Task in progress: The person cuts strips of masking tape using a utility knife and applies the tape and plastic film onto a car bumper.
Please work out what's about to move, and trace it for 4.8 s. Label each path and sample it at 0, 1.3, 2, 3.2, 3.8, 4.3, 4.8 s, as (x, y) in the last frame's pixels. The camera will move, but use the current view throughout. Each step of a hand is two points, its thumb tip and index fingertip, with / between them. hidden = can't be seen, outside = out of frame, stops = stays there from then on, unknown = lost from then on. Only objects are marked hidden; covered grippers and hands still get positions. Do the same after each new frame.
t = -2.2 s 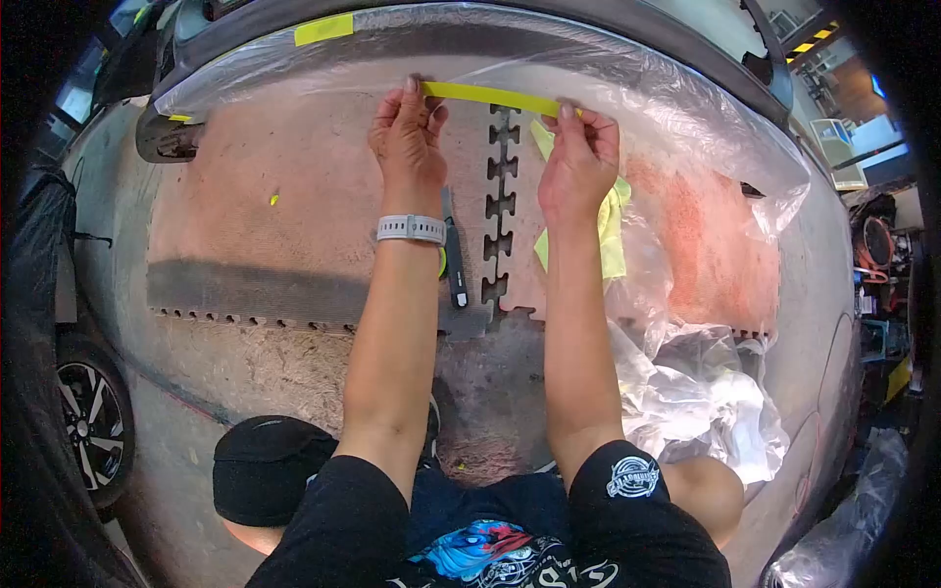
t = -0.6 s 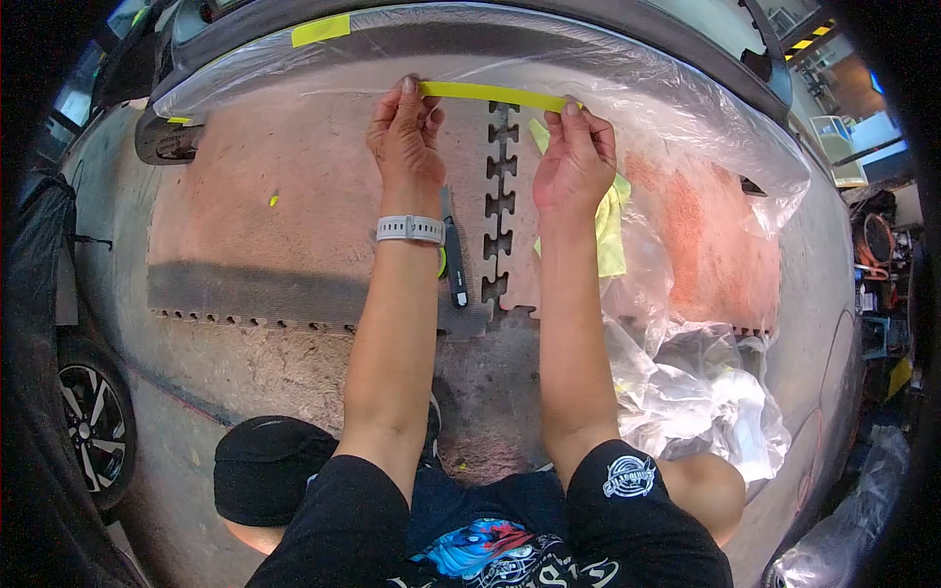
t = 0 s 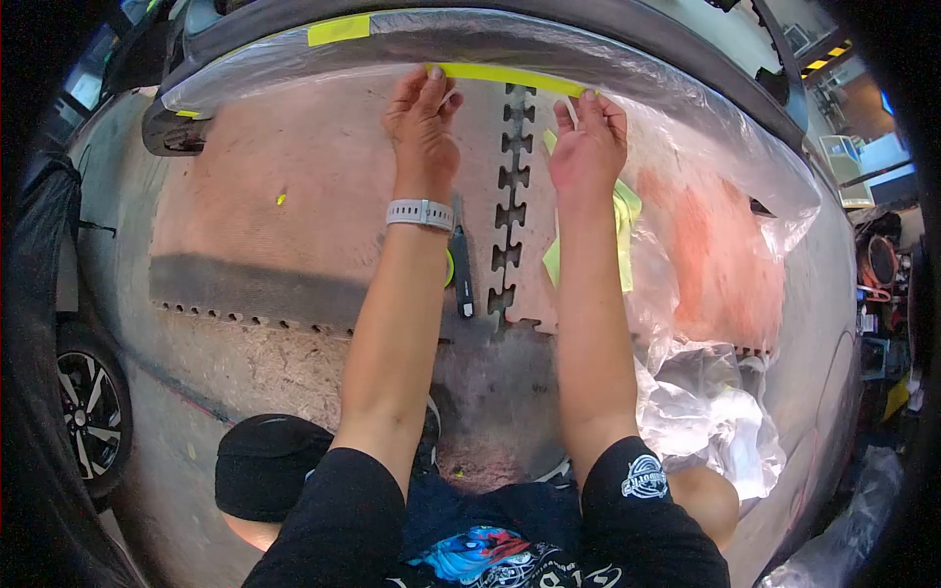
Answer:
yellow-green masking tape roll: (448, 268) (448, 268) hidden (441, 268) (479, 195) (722, 325) (728, 360)
black utility knife: (462, 266) (462, 266) (462, 266) (471, 244) (535, 243) (769, 302) (777, 332)
clear plastic masking film: (544, 53) (529, 49) (548, 50) (783, 184) stops
left hand: (434, 71)/(426, 66) (450, 63)/(461, 44) (426, 46)/(450, 39) (421, 265)/(401, 260) (462, 182)/(453, 176) (698, 325)/(700, 298) (702, 364)/(708, 346)
right hand: (588, 95)/(595, 101) (600, 99)/(613, 62) (569, 77)/(585, 54) (442, 285)/(472, 262) (529, 273)/(532, 267) (709, 295)/(708, 287) (738, 324)/(737, 325)

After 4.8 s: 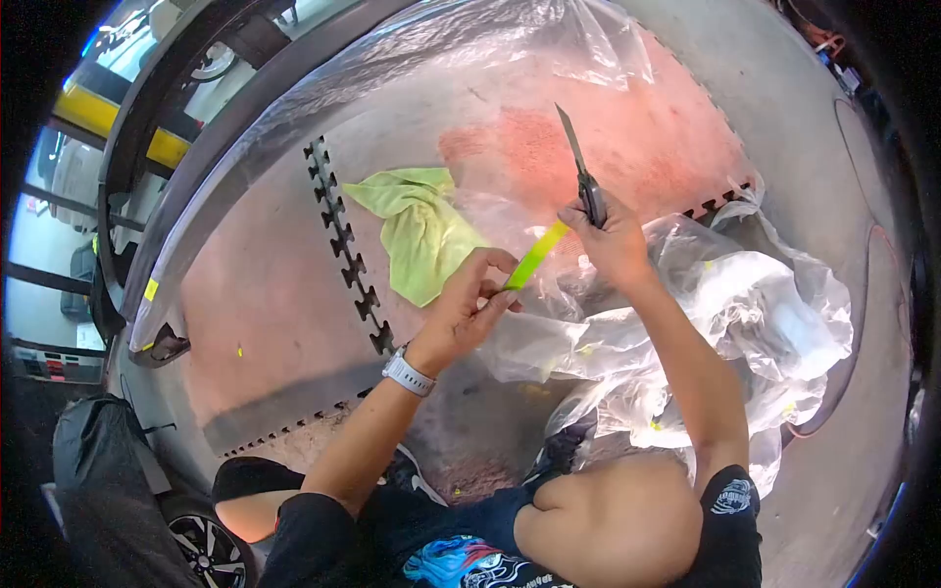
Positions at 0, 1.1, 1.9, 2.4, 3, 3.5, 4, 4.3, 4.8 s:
yellow-green masking tape roll: (518, 279) (491, 276) (527, 186) (550, 197) (579, 190) stops
black utility knife: (585, 182) (538, 263) (615, 165) stops
medium yellow tape strip: hidden hidden (478, 144) (479, 157) (459, 174) (483, 150) (479, 105) (469, 83) (463, 73)
left hand: (516, 298)/(513, 272) (493, 272)/(494, 220) (490, 187)/(472, 145) (499, 196)/(465, 151) (453, 195)/(423, 154) (477, 175)/(445, 121) (440, 131)/(415, 116) (454, 106)/(426, 83) (438, 85)/(431, 84)
right hand: (562, 211)/(572, 210) (546, 273)/(559, 264) (535, 214)/(535, 197) (563, 198)/(562, 197) (581, 178)/(594, 174) (524, 136)/(507, 151) (502, 102)/(504, 103) (503, 75)/(505, 77) (488, 63)/(497, 69)

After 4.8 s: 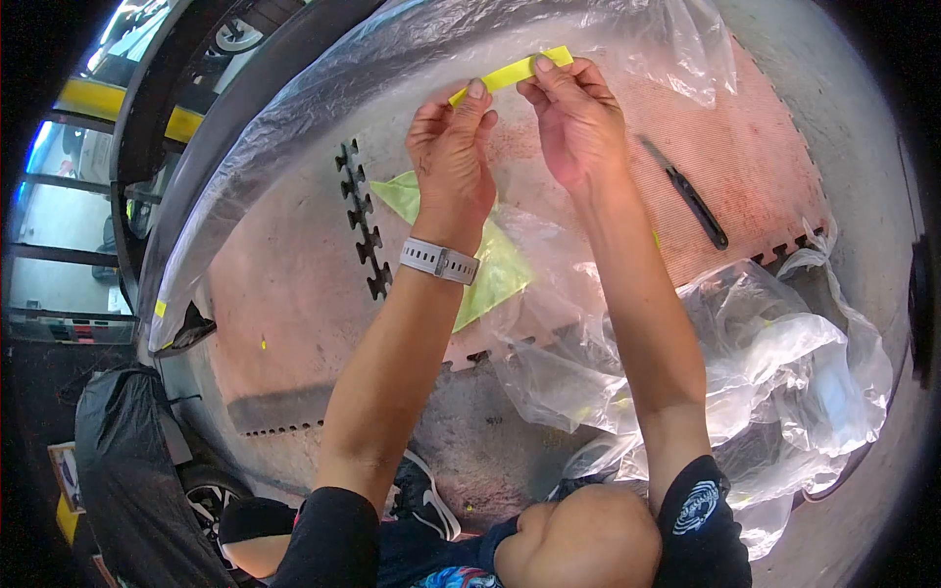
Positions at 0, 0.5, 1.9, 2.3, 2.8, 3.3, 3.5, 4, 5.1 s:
yellow-green masking tape roll: (649, 248) (649, 248) (649, 248) (649, 248) (649, 248) (649, 248) (649, 248) (656, 252) (712, 273)
black utility knife: (687, 191) (687, 191) (687, 191) (687, 191) (687, 191) (687, 191) (688, 190) (650, 212) (752, 235)
clear plastic masking film: (368, 73) (368, 73) (380, 56) (363, 75) (369, 61) (369, 61) (369, 61) (369, 61) (427, 41)
left hand: (472, 88)/(464, 86) (465, 79)/(458, 76) (438, 57)/(432, 51) (450, 57)/(423, 39) (407, 145)/(418, 104) (432, 306)/(427, 274) (475, 318)/(468, 277) (558, 287)/(558, 254) (593, 24)/(587, 16)
right hand: (544, 62)/(558, 71) (530, 56)/(540, 60) (525, 25)/(508, 3) (526, 7)/outside (576, 97)/(570, 79) (637, 243)/(672, 202) (656, 236)/(706, 196) (649, 230)/(674, 219) (737, 283)/(739, 263)

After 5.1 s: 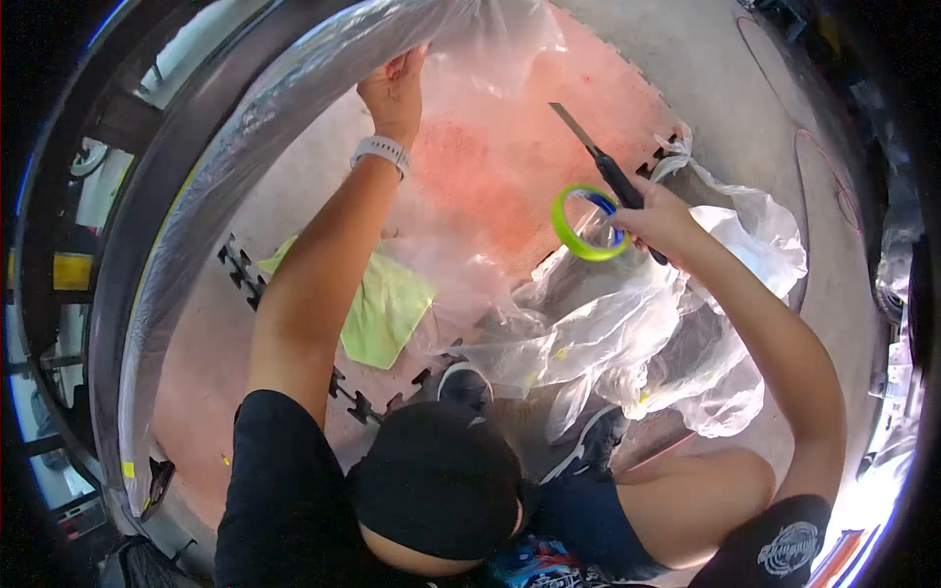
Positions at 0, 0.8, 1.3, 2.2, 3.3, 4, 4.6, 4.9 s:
yellow-green masking tape roll: (591, 222) (532, 211) (532, 211) (532, 211) (521, 207) (496, 197) (471, 263) (469, 255)
black utility knife: (613, 175) (555, 145) (501, 69) (485, 49) (596, 178) stops
clear plastic masking film: (279, 110) (319, 68) (306, 74) (308, 76) (282, 97) stops
left hand: (425, 46)/(418, 40) (429, 47)/(424, 44) (417, 56)/(414, 52) (406, 54)/(401, 50) (467, 203)/(463, 186) (494, 216)/(495, 207) (491, 228)/(507, 199) (474, 229)/(476, 185)
right hand: (614, 218)/(610, 201) (561, 168)/(569, 157) (535, 86)/(538, 79) (517, 60)/(517, 51) (538, 204)/(544, 194) (505, 187)/(511, 185) (511, 178)/(518, 164) (595, 190)/(610, 172)

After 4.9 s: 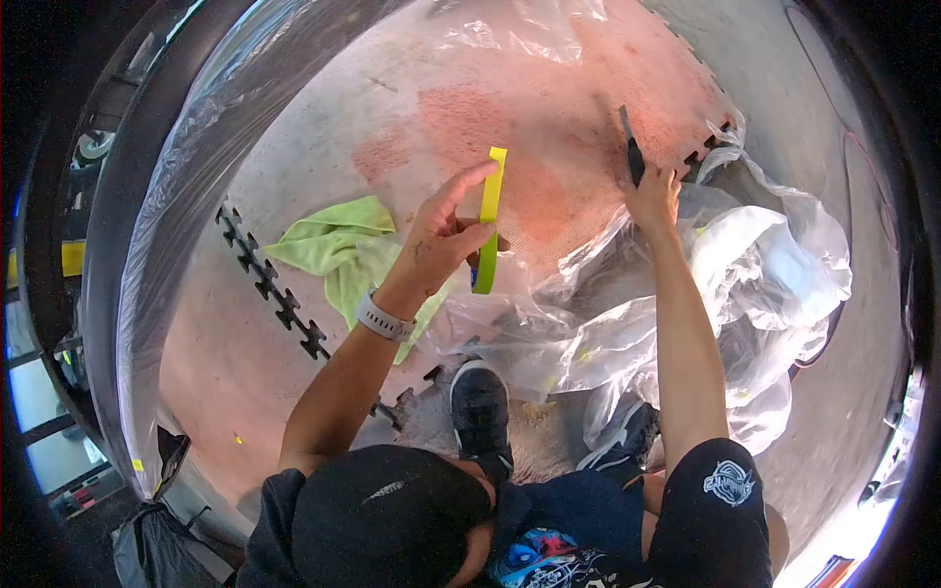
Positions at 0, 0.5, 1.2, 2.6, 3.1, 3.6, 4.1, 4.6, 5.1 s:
yellow-green masking tape roll: (482, 260) (471, 248) hidden (453, 214) stops
black utility knife: (635, 159) (569, 207) (565, 176) stops
short yellow tape strip: hidden hidden (475, 152) (422, 34) (423, 33) (395, 19) hidden hidden hidden
clear plastic masking film: (235, 103) (235, 103) (235, 103) (235, 103) (235, 103) (260, 68) (262, 51) (255, 48) (243, 54)
left hand: (490, 228)/(495, 173) (476, 210)/(459, 138) (452, 190)/(466, 115) (431, 39)/(416, 17) (421, 28)/(415, 27) outside outside outside (407, 0)/outside
right hand: (638, 178)/(656, 159) (569, 212)/(573, 198) (562, 182)/(575, 143) (437, 57)/(439, 62) (443, 49)/(443, 57) (521, 54)/(538, 41) (490, 25)/(506, 5) (485, 27)/(506, 4) (591, 127)/(592, 96)

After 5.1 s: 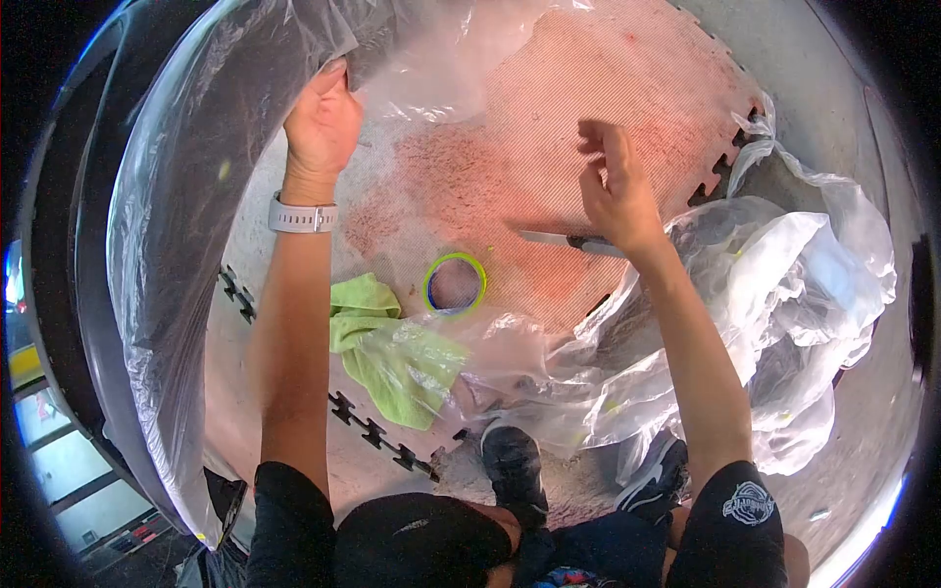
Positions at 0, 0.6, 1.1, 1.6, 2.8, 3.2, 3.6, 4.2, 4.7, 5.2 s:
yellow-green masking tape roll: (454, 284) (454, 284) (457, 283) (469, 292) (470, 385) (466, 390) (457, 401) (456, 397) (450, 269) (450, 269)
black utility knife: (591, 244) (616, 251) (608, 245) (566, 380) (532, 357) (520, 354) (545, 354) (563, 292) (587, 215) (586, 212)
short yellow tape strip: hidden hidden hidden hidden hidden hidden hidden (430, 299) (385, 178) (340, 58)
clear plastic masking film: (198, 147) (194, 171) stops
left hand: (320, 69)/(346, 42) (388, 108)/(377, 76) (480, 316)/(472, 298) (471, 349)/(465, 338) (461, 393)/(444, 381) (461, 384)/(462, 382) (457, 379)/(469, 347) (459, 372)/(390, 276) (417, 204)/(354, 172) (361, 72)/(356, 73)
right hand: (592, 168)/(588, 126) (570, 249)/(579, 219) (610, 243)/(617, 230) (501, 329)/(510, 274) (477, 348)/(489, 320) (481, 330)/(495, 319) (496, 328)/(509, 298) (549, 291)/(564, 278) (570, 221)/(589, 193) (577, 219)/(585, 194)

